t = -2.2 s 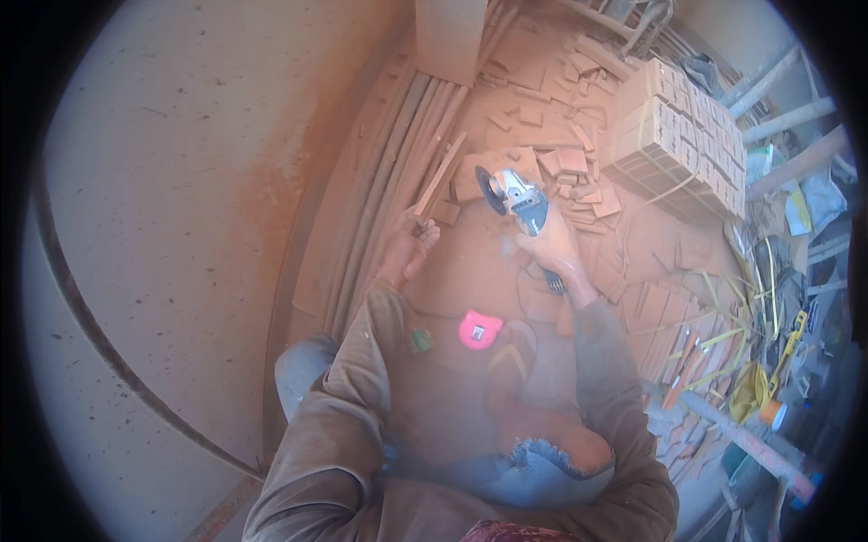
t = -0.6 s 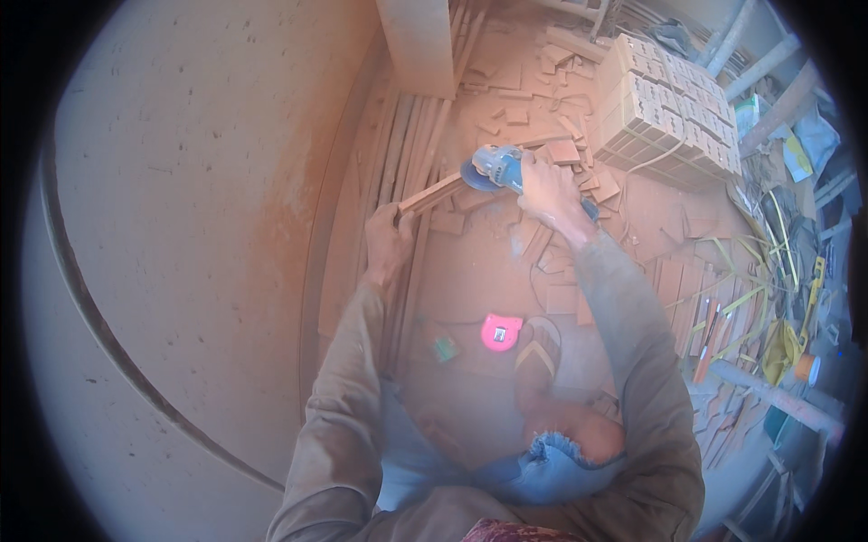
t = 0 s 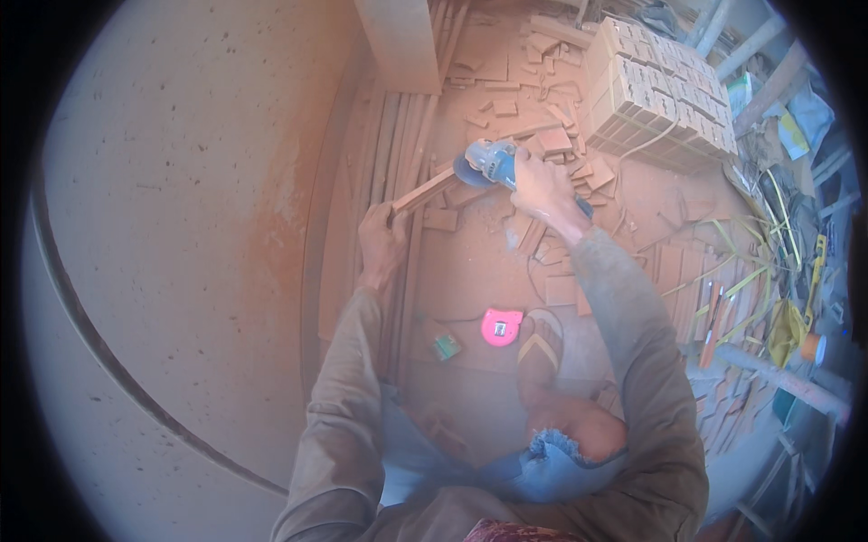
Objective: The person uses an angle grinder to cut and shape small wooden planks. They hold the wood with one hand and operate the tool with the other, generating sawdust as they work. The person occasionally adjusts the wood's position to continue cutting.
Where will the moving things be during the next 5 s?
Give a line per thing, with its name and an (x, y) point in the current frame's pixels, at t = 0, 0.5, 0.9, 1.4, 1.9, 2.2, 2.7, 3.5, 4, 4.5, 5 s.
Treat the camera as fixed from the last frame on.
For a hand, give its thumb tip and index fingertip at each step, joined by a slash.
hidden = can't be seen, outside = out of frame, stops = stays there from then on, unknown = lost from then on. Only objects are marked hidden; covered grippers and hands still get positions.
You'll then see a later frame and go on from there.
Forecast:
blue angle grinder: (499, 164) (499, 164) (503, 170) (509, 172) (510, 171) (490, 180) (489, 183) (511, 174) (513, 172) (515, 176) (558, 191)
narrow terracotta-colored plank: (427, 190) (427, 188) (428, 191) (429, 191) (430, 187) (425, 189) (425, 189) (429, 187) (430, 188) (433, 192) (463, 201)
left hand: (400, 213)/(397, 205) (398, 211)/(398, 202) (400, 213)/(399, 204) (400, 215)/(401, 205) (399, 211)/(400, 202) (399, 210)/(400, 201) (401, 210)/(400, 200) (397, 214)/(397, 204) (398, 216)/(398, 207) (403, 220)/(403, 207) (438, 244)/(440, 229)
right hand: (525, 188)/(528, 161) (523, 192)/(528, 162) (527, 192)/(530, 165) (532, 198)/(536, 170) (532, 199)/(539, 170) (514, 211)/(521, 177) (514, 212)/(521, 178) (531, 201)/(538, 173) (533, 203)/(540, 175) (534, 205)/(544, 179) (549, 220)/(572, 196)

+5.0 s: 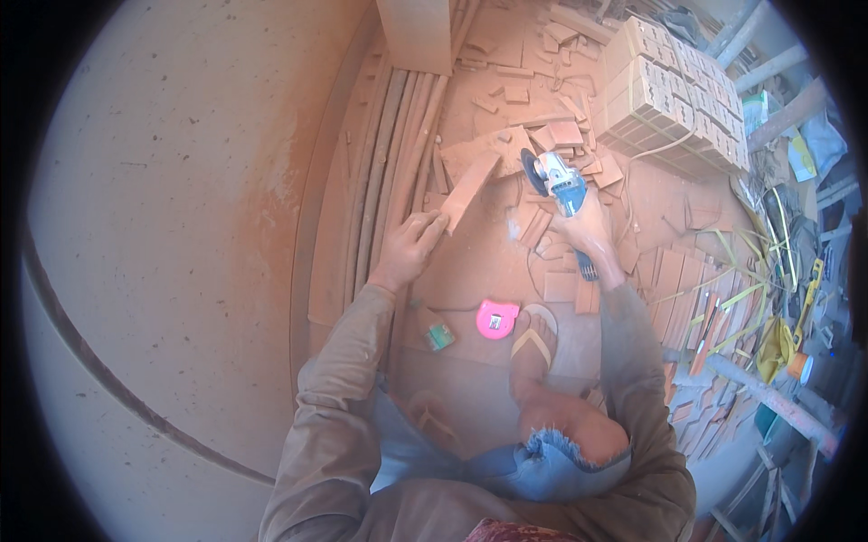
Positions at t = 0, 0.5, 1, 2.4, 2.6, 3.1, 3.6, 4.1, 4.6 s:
blue angle grinder: (566, 187) (510, 180) (525, 172) (523, 167) (512, 169) (508, 169) (493, 174) (527, 159) (609, 171)
narrow terracotta-colored plank: (468, 190) (441, 182) (440, 180) (433, 179) (430, 175) (429, 176) (424, 180) (427, 182) (440, 171)
left hand: (439, 233)/(443, 217) (414, 205)/(411, 193) (405, 206)/(404, 196) (395, 210)/(392, 199) (397, 203)/(393, 195) (395, 203)/(389, 195) (391, 207)/(386, 199) (384, 213)/(381, 207) (396, 191)/(399, 193)
right hand: (554, 216)/(579, 193) (530, 212)/(541, 181) (535, 204)/(550, 176) (538, 198)/(549, 170) (532, 203)/(543, 174) (525, 200)/(539, 166) (515, 204)/(524, 172) (538, 193)/(556, 165) (599, 202)/(623, 188)

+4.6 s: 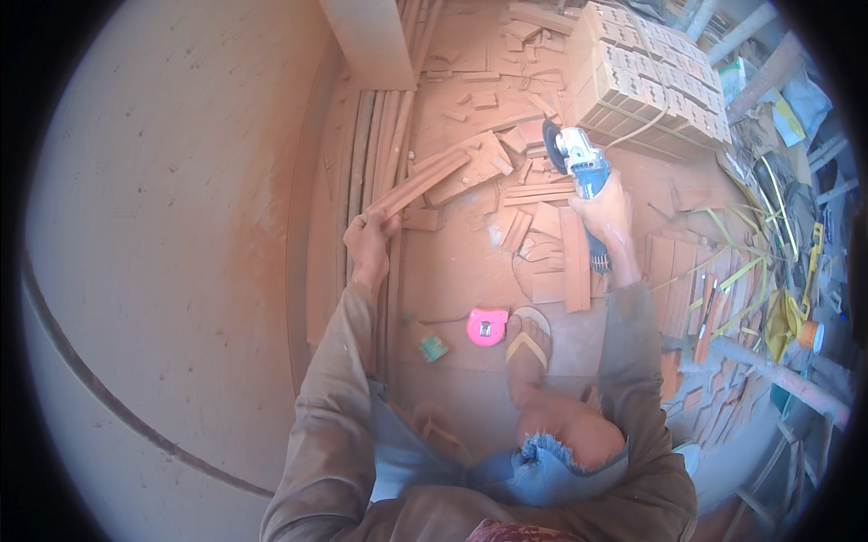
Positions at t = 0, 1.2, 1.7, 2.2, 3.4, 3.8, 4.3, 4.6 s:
blue angle grinder: (585, 164) (583, 169) (508, 178) (518, 177) (524, 176) (524, 178) (531, 179) (534, 182)
narrow terracotta-colored plank: (416, 186) (446, 182) (437, 183) (438, 183) (437, 184) (437, 187) stops
left hand: (375, 210)/(379, 212) (403, 203)/(408, 199) (397, 203)/(394, 194) (395, 205)/(392, 195) (394, 213)/(393, 201) (395, 214)/(396, 203) stops
right hand: (577, 197)/(602, 179) (575, 200)/(601, 182) (531, 208)/(542, 177) (538, 206)/(550, 179) (542, 207)/(555, 179) (543, 210)/(556, 182) stops

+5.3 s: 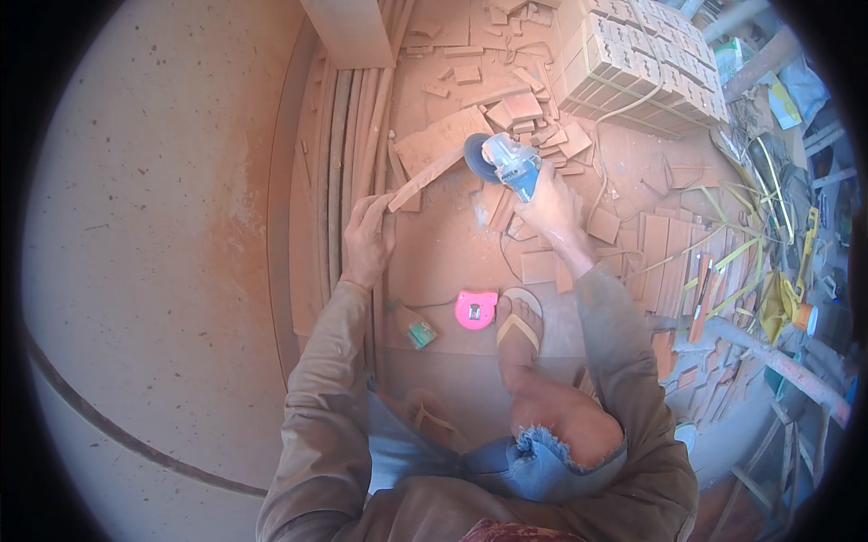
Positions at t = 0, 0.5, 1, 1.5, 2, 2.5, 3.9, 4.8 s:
blue angle grinder: (515, 167) (532, 166) (521, 187) (512, 185) (497, 188) (507, 179) (499, 177) (489, 173)
narrow terracotta-colored plank: (429, 176) (444, 180) (445, 183) (437, 177) (429, 181) (433, 176) (424, 175) (420, 177)
left hand: (390, 207)/(392, 196) (404, 221)/(408, 206) (419, 224)/(421, 210) (406, 212)/(404, 197) (397, 209)/(398, 198) (394, 209)/(395, 197) (387, 203)/(386, 194) (382, 204)/(379, 195)
right hand: (524, 199)/(545, 170) (533, 192)/(559, 168) (522, 222)/(547, 186) (519, 213)/(537, 182) (507, 216)/(527, 184) (516, 208)/(536, 178) (506, 207)/(529, 176) (503, 204)/(522, 172)

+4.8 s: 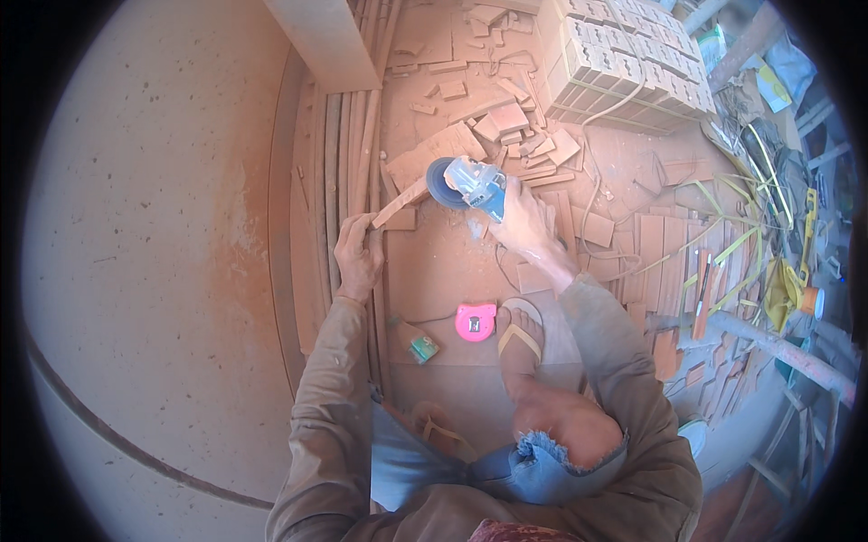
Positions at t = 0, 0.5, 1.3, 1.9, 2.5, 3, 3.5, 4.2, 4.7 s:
blue angle grinder: (480, 187) (504, 165) (513, 171) (470, 195) (493, 179) (470, 194) (475, 188) (493, 181) (472, 191)
right hand: (496, 216)/(513, 183) (517, 197)/(533, 168) (521, 201)/(539, 173) (489, 224)/(504, 189) (506, 211)/(523, 177) (492, 225)/(502, 186) (497, 221)/(509, 180) (507, 209)/(521, 179) (489, 221)/(504, 183)

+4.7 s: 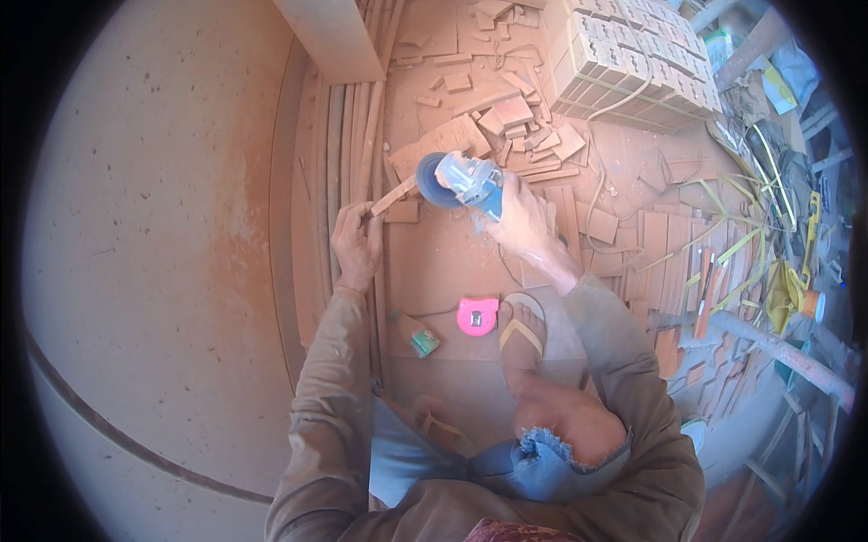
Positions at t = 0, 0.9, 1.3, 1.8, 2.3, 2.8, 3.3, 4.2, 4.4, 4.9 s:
blue angle grinder: (475, 184) (498, 168) (504, 164) (508, 166) (505, 170) (478, 183) (504, 169) (510, 166) (478, 185) (512, 163)
right hand: (492, 214)/(508, 177) (511, 197)/(526, 169) (513, 195)/(534, 163) (518, 197)/(536, 166) (517, 198)/(536, 168) (492, 213)/(510, 175) (513, 198)/(532, 168) (518, 194)/(537, 164) (495, 216)/(511, 179) (521, 191)/(540, 164)

